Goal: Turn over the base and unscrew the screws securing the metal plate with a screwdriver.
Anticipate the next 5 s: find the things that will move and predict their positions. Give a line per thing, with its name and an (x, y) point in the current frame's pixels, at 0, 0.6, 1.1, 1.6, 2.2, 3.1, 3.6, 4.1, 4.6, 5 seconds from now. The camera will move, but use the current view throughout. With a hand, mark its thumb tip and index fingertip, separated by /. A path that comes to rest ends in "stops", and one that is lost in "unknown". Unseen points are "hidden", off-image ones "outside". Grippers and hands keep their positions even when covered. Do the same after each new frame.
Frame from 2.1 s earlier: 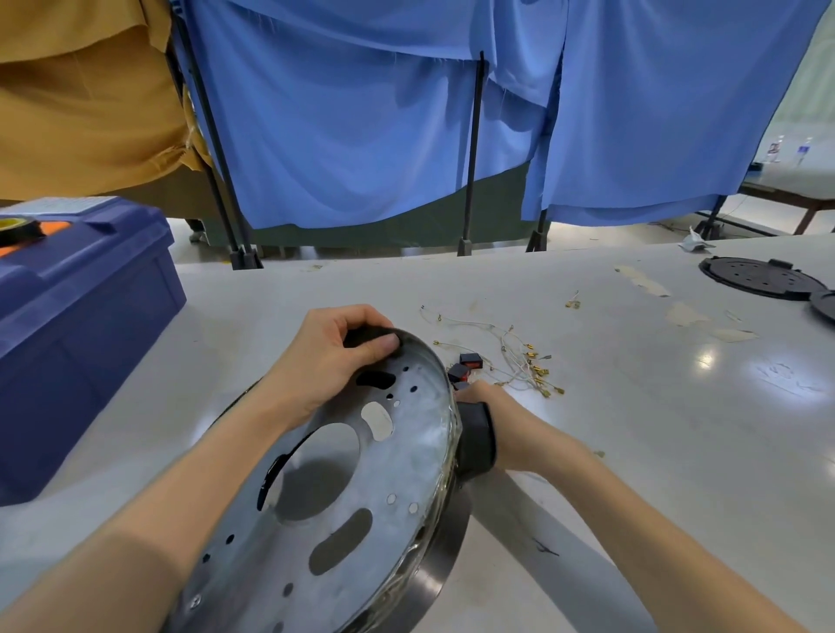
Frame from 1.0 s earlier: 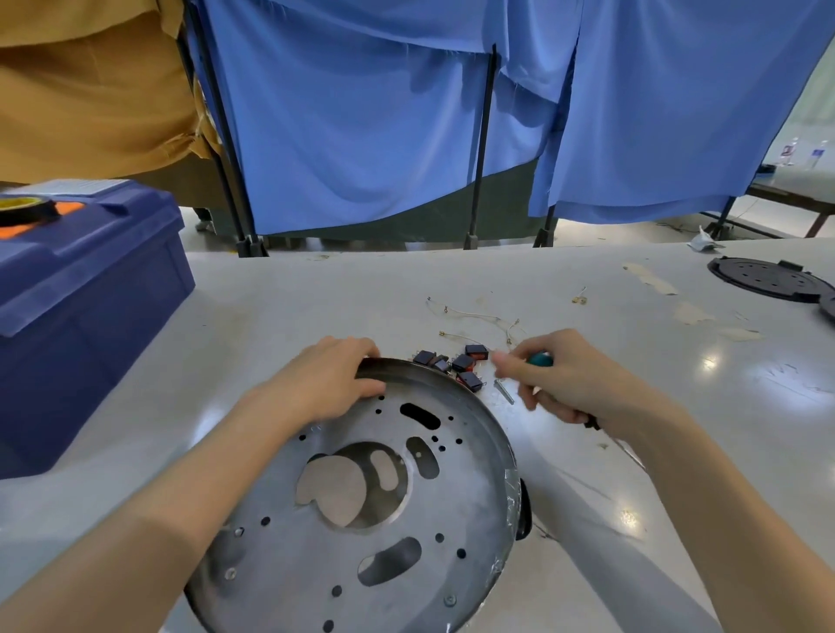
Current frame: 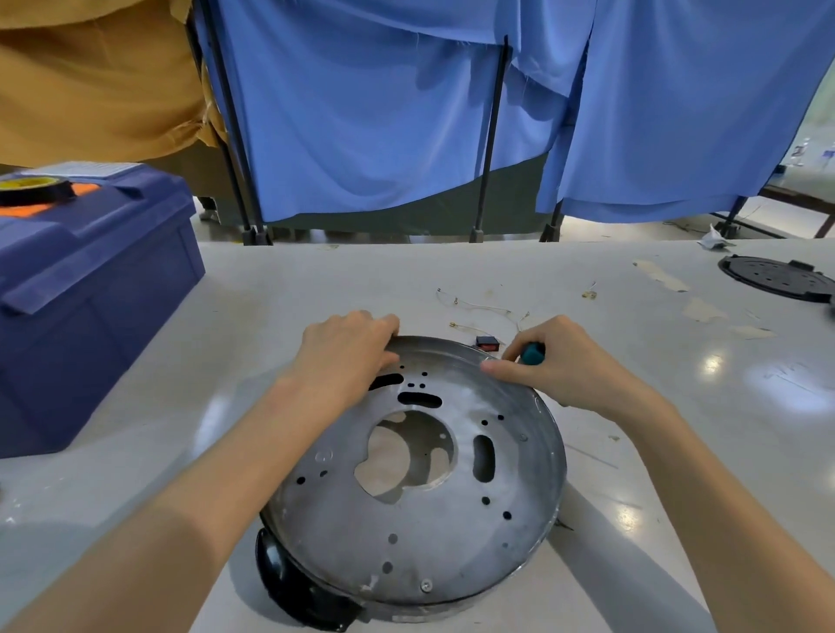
round base with perforated metal plate: (411, 475) (413, 492) (465, 475) (446, 481) stops
teal-handled screwdriver: (532, 355) (538, 312) (593, 285) (550, 303) (534, 319) (508, 304) (476, 293) (478, 291) (476, 288) (438, 290)
left hand: (397, 343)/(386, 327) (432, 339)/(429, 336) (421, 343)/(422, 328) (397, 350)/(432, 332) (398, 353)/(430, 331) (398, 354)/(432, 332) (488, 231)/(512, 207) (499, 240)/(512, 235) (477, 239)/(500, 229) (457, 243)/(426, 249)
right hand: (481, 365)/(502, 378) (487, 296)/(504, 328) (592, 217)/(604, 237) (577, 251)/(545, 294) (525, 280)/(533, 314) (487, 273)/(512, 304) (449, 276)/(462, 300) (449, 301)/(466, 306) (454, 311)/(450, 305) (437, 325)/(453, 306)

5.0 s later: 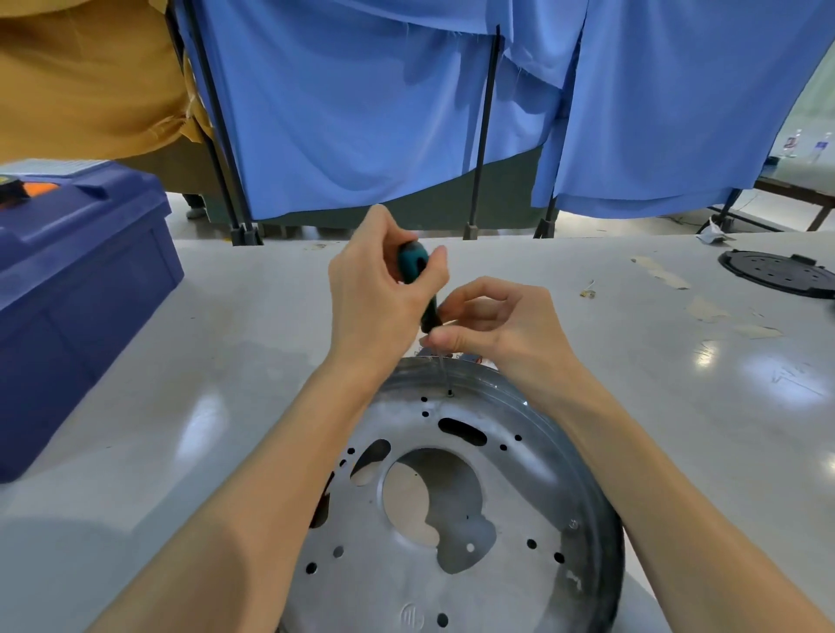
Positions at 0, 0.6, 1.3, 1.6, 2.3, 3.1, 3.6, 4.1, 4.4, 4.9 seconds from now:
teal-handled screwdriver: (425, 298) (452, 297) (452, 296) (462, 295) stops
left hand: (446, 245)/(412, 252) (449, 273)/(469, 242) (484, 257)/(482, 230) (459, 246)/(494, 221) (485, 249)/(480, 231) (483, 253)/(483, 222) (462, 234)/(488, 230) (462, 241)/(483, 233) (488, 244)/(498, 222) (458, 239)/(481, 233)
right hand: (426, 337)/(442, 315) (456, 323)/(440, 310) (445, 315)/(437, 308) (442, 313)/(430, 314) (440, 316)/(441, 300) (436, 306)/(447, 296) (447, 311)/(445, 306) (450, 313)/(440, 306) (440, 320)/(440, 307) (449, 316)/(440, 308)

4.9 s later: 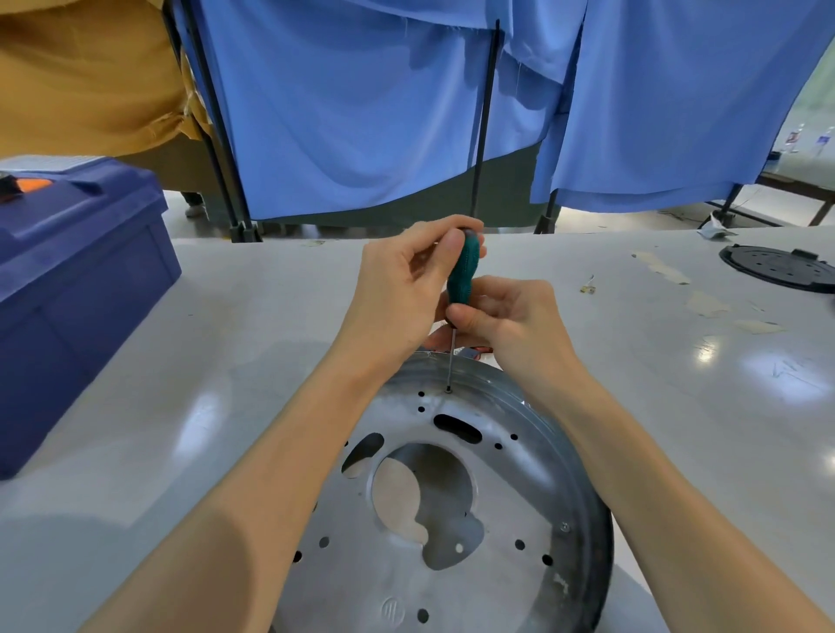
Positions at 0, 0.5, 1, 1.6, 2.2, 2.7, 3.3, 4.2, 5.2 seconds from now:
left hand: (456, 233)/(479, 227) (469, 242)/(475, 226) (478, 241)/(479, 216) (452, 230)/(475, 228) (477, 243)/(481, 224) (466, 241)/(481, 230) (463, 248)/(474, 230) (471, 253)/(472, 234) (462, 265)/(465, 217)
right hand: (447, 311)/(438, 302) (444, 308)/(437, 296) (433, 313)/(448, 305) (451, 319)/(437, 310) (431, 311)/(445, 298) (439, 316)/(442, 312) (436, 310)/(440, 298) (438, 317)/(444, 311) (429, 321)/(439, 301)

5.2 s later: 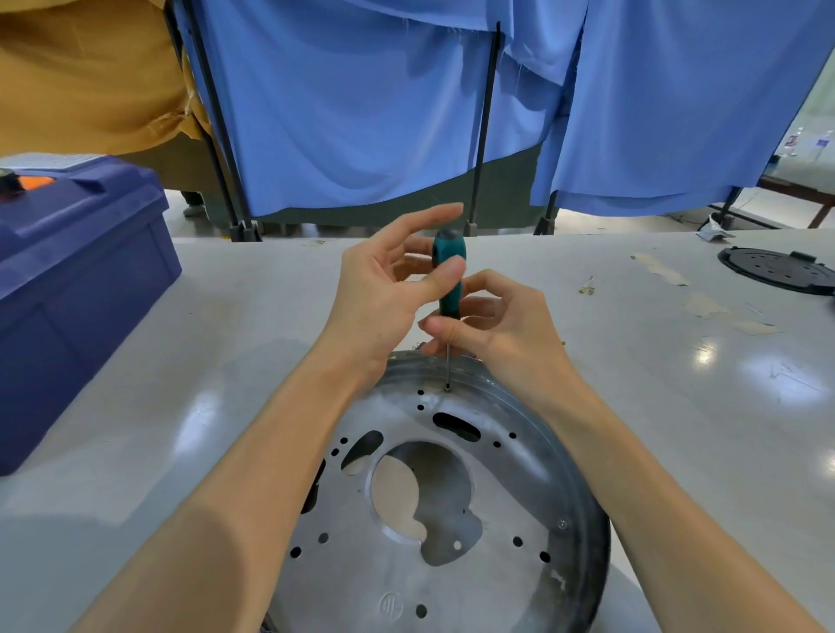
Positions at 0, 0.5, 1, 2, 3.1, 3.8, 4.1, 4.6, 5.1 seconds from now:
left hand: (462, 265)/(465, 217) (453, 258)/(466, 227) (457, 265)/(465, 223) (450, 259)/(463, 226) (459, 263)/(460, 234) (465, 276)/(470, 230) (463, 271)/(463, 234) (464, 264)/(471, 234) (449, 270)/(460, 237)
right hand: (428, 320)/(439, 301) (448, 311)/(437, 305) (438, 311)/(440, 293) (450, 311)/(438, 297) (437, 316)/(443, 296) (440, 310)/(447, 299) (438, 312)/(443, 296) (443, 316)/(441, 303) (446, 312)/(443, 297)

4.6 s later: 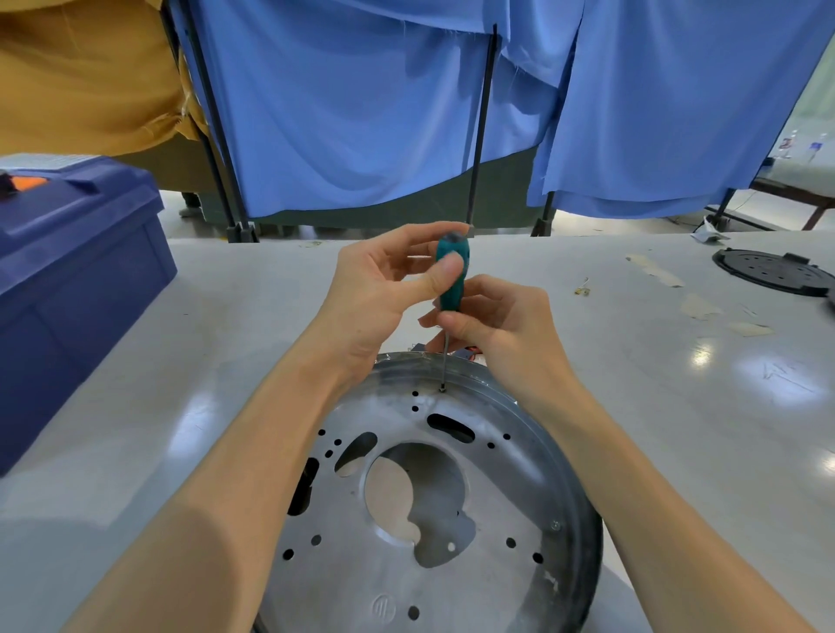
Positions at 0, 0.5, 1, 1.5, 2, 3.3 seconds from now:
teal-handled screwdriver: (450, 294) (453, 293) (471, 275) (495, 285) (472, 327) (473, 327)
left hand: (458, 265)/(465, 235) (443, 271)/(454, 238) (449, 273)/(449, 259) (441, 378)/(442, 365) (432, 369)/(436, 371) (449, 381)/(452, 372)
right hand: (437, 317)/(436, 304) (441, 314)/(437, 298) (464, 295)/(456, 281) (492, 304)/(500, 280) (480, 347)/(481, 323) (477, 347)/(482, 327)

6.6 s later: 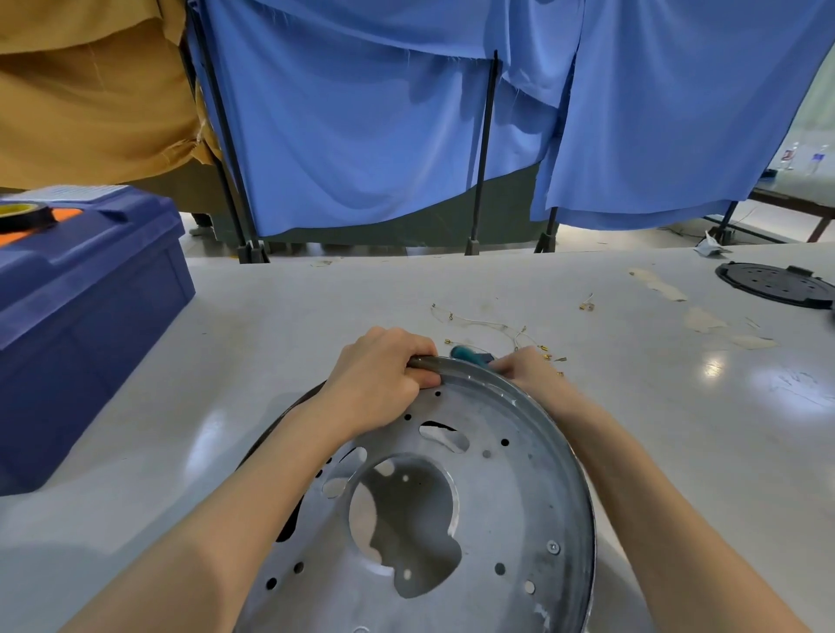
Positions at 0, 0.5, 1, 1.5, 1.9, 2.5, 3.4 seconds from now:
round base with perforated metal plate: (411, 516) (417, 527) (415, 527) (419, 511) (419, 511) (432, 509) (464, 513)
teal-handled screwdriver: (475, 358) (554, 372) (537, 347) (507, 363) (511, 368) (503, 359) (544, 317)
left hand: (432, 370)/(429, 382) (443, 392)/(438, 403) (437, 388)/(432, 397) (430, 388)/(437, 368) (417, 357)/(402, 356) (452, 379)/(445, 362) (432, 373)/(429, 378)
right hand: (482, 381)/(477, 388) (554, 402)/(557, 403) (494, 372)/(526, 384) (481, 388)/(506, 399) (488, 399)/(523, 406) (469, 376)/(494, 394) (526, 295)/(510, 329)

